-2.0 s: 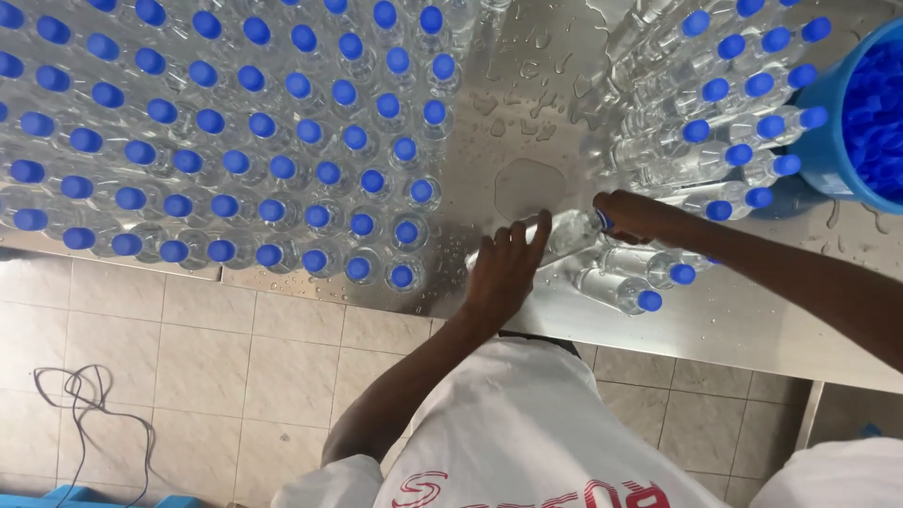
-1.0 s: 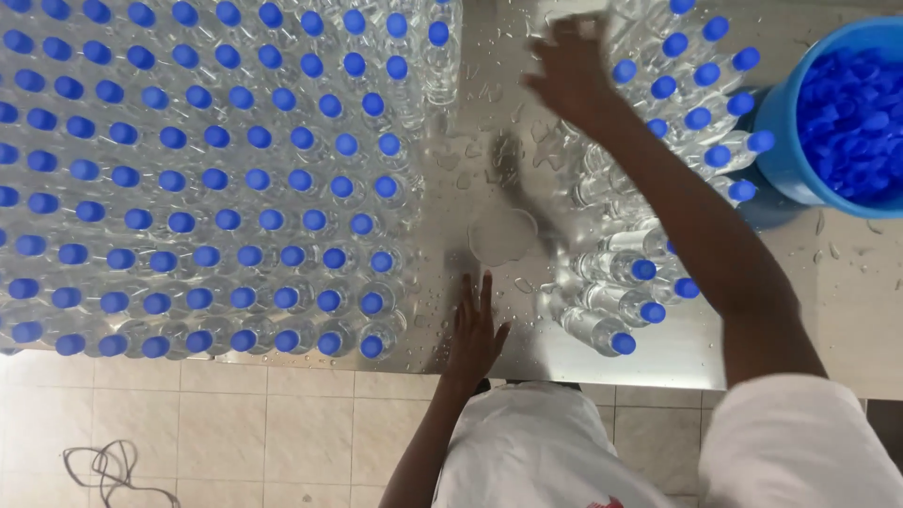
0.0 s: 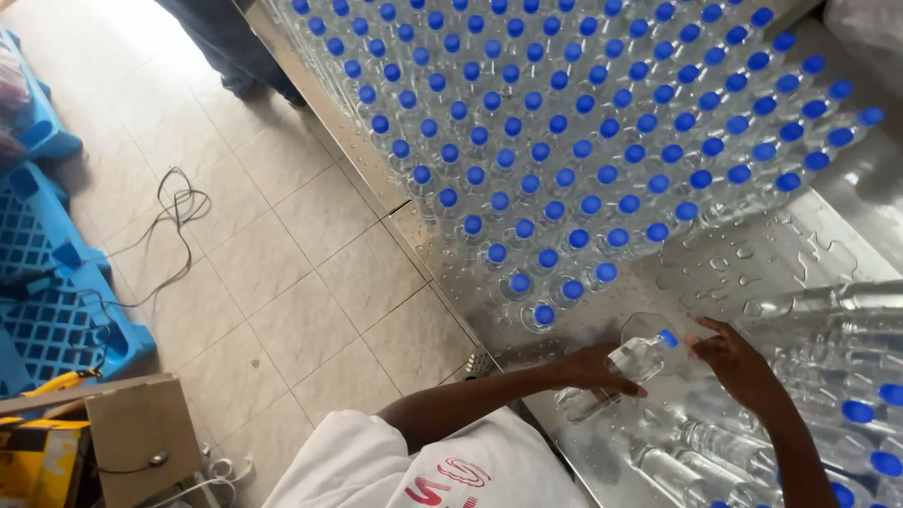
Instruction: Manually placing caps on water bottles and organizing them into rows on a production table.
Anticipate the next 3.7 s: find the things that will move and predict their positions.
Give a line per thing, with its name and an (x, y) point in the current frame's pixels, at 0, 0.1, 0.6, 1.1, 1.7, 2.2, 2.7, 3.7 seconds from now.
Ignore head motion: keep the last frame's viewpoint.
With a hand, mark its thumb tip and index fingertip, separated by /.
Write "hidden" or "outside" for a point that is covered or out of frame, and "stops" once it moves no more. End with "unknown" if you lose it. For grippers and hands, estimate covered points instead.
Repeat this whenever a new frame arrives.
clear water bottle with blue cap: (618, 374) (614, 371) (625, 374) (642, 395) (627, 442) (652, 389) (694, 289) (722, 229)
left hand: (645, 393)/(643, 362) (641, 389)/(638, 362) (646, 394)/(650, 366) (644, 430)/(663, 388) (607, 452)/(639, 470) (643, 384)/(679, 365) (628, 390)/(635, 332) (590, 416)/(595, 383)
right hand: (693, 341)/(693, 323) (699, 347)/(698, 328) (702, 353)/(699, 322) (713, 372)/(727, 417) (710, 472)/(714, 464) (716, 383)/(717, 424) (717, 272)/(737, 267) (856, 372)/(900, 389)

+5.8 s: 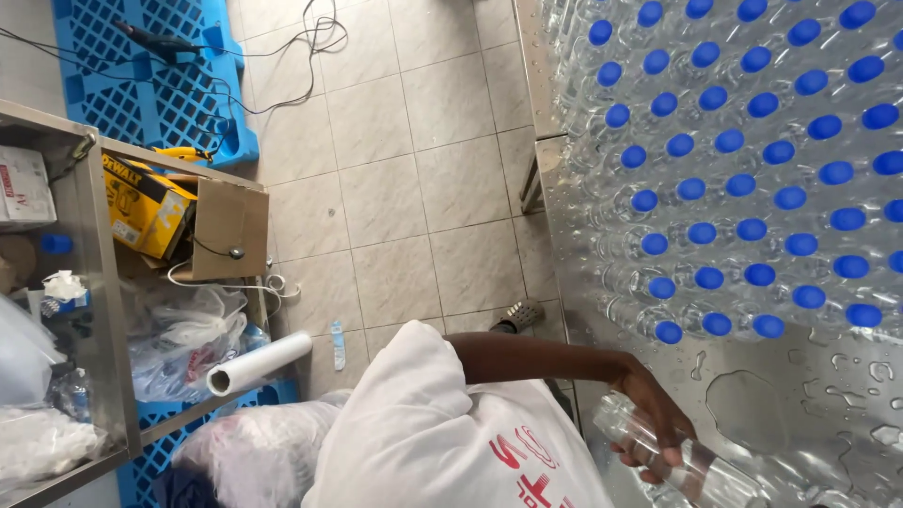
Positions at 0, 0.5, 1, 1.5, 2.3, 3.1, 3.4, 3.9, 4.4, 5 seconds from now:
clear water bottle with blue cap: (677, 459) (696, 458) (804, 366) outside stops
clear water bottle with blue cap: hidden hidden outside outside (758, 476) (713, 436) (714, 456) (676, 486) (701, 458) (685, 489)
left hand: (671, 460)/(686, 492) (713, 432)/(744, 447) (682, 430)/(735, 381) (656, 422)/(710, 384) (691, 486)/(745, 426) (685, 456)/(687, 412) (676, 477)/(703, 439) (628, 465)/(644, 494) (645, 459)/(682, 464) (650, 479)/outside

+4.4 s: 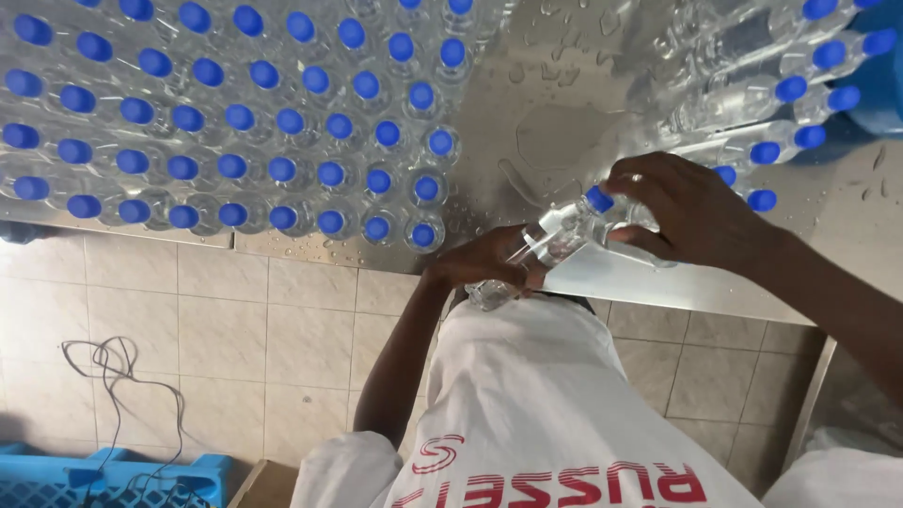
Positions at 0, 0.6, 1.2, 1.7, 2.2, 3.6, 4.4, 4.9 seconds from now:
clear water bottle with blue cap: (543, 244) (548, 291) (532, 146) (502, 44) stops
clear water bottle with blue cap: hidden hidden hidden (720, 158) (695, 116) (542, 204) (578, 246) (558, 267)
left hand: (534, 289)/(559, 243) (531, 320)/(583, 296) (544, 202)/(502, 140) (532, 245)/(502, 186) (560, 243)/(549, 189) (554, 234)/(534, 197) (562, 289)/(559, 219) (540, 311)/(562, 247)
right hand: (612, 236)/(606, 186) (627, 230)/(642, 241) (539, 120)/(551, 99) (543, 44)/outside (712, 83)/(737, 81) (594, 150)/(573, 135) (620, 191)/(672, 230) (622, 240)/(611, 212)

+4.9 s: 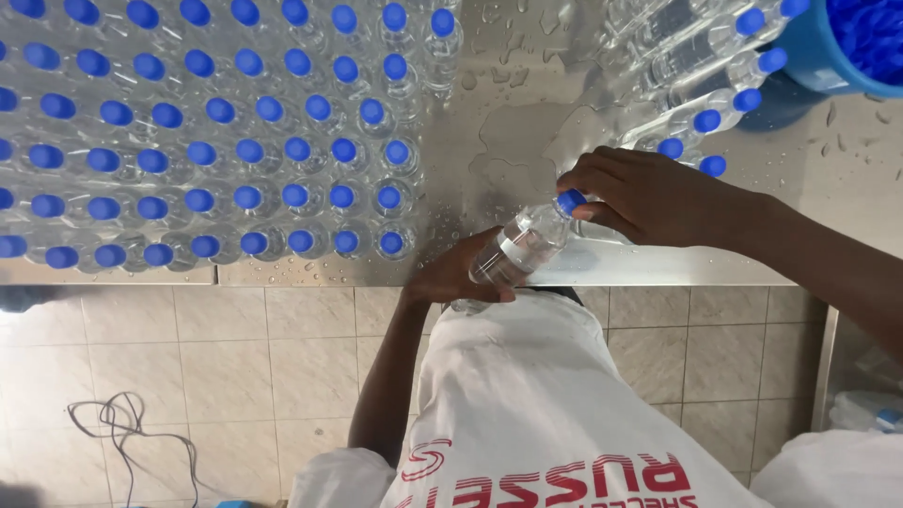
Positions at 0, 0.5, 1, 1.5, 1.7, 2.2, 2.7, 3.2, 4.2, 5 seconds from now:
clear water bottle with blue cap: (519, 250) (516, 292) (513, 168) (446, 97) stops
clear water bottle with blue cap: (635, 155) (635, 155) hidden hidden hidden (564, 205) (528, 225) (561, 247) (462, 170) (426, 136)
left hand: (513, 299)/(528, 235) (483, 328)/(526, 319) (519, 207)/(483, 155) (511, 248)/(474, 193) (508, 244)/(476, 192) (553, 252)/(528, 184) (526, 272)/(521, 203) (541, 289)/(566, 240) (502, 203)/(449, 173) (548, 245)/(532, 197)
right hand: (578, 217)/(565, 193) (582, 250)/(584, 241) (516, 128)/(532, 131) (455, 93)/(463, 45) (614, 122)/(635, 98) (580, 189)/(589, 164) (576, 181)/(579, 173) (617, 221)/(617, 189) (466, 153)/(477, 132) (638, 228)/(655, 209)

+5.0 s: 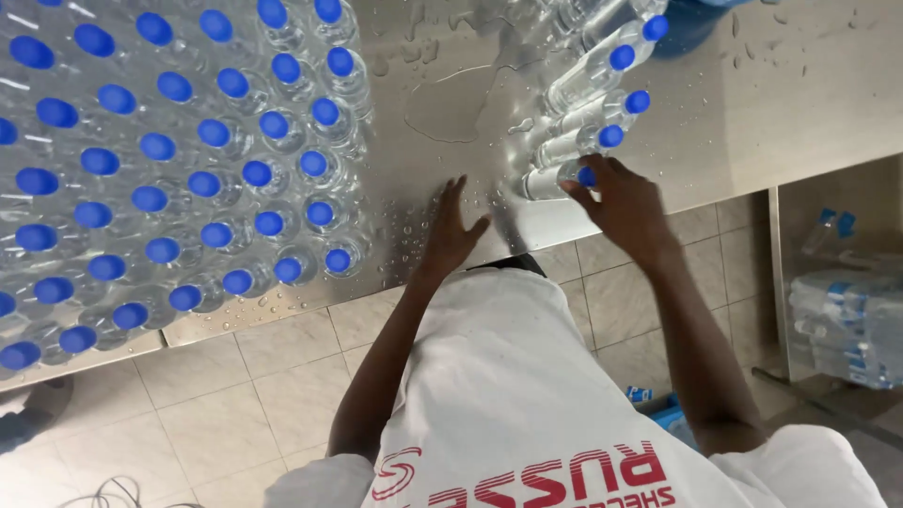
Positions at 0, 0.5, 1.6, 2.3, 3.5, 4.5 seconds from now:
clear water bottle with blue cap: (553, 182) (478, 206) (483, 242) (467, 244) (457, 224) (356, 175)
left hand: (491, 218)/(464, 174) (497, 239)/(468, 184) (494, 274)/(501, 238) (472, 276)/(490, 230) (456, 240)/(460, 199) (417, 190)/(415, 175)
right hand: (570, 183)/(583, 160) (506, 177)/(497, 135) (504, 179)/(526, 172) (514, 207)/(513, 184) (495, 188)/(517, 204) (576, 132)/(599, 117)

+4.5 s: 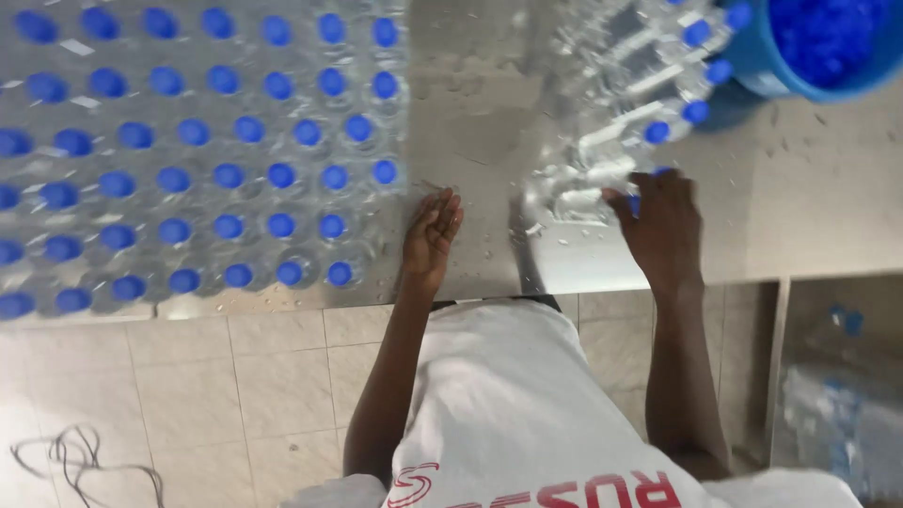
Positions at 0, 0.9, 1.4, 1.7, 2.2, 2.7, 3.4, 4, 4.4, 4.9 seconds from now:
clear water bottle with blue cap: (593, 206) (446, 225) (467, 247) (483, 261) (478, 291) (502, 265) (381, 249) (376, 236) stops
clear water bottle with blue cap: (624, 181) (624, 181) (624, 181) (624, 181) (624, 181) (624, 181) (624, 181) (604, 184) (510, 237) (438, 236)
left hand: (437, 212)/(438, 197) (469, 236)/(438, 216) (477, 282)/(475, 240) (484, 304)/(489, 256) (463, 325)/(489, 307) (495, 294)/(491, 253) (434, 252)/(403, 236) (465, 251)/(465, 225) (522, 278)/(509, 207) (466, 241)/(447, 222)
right hand: (603, 192)/(628, 181) (523, 184)/(530, 154) (508, 207)/(488, 183) (513, 208)/(536, 220) (548, 264)/(538, 249) (534, 236)/(551, 252) (372, 241)/(378, 211) (621, 179)/(648, 171) (538, 220)/(532, 197) (497, 195)/(488, 169)

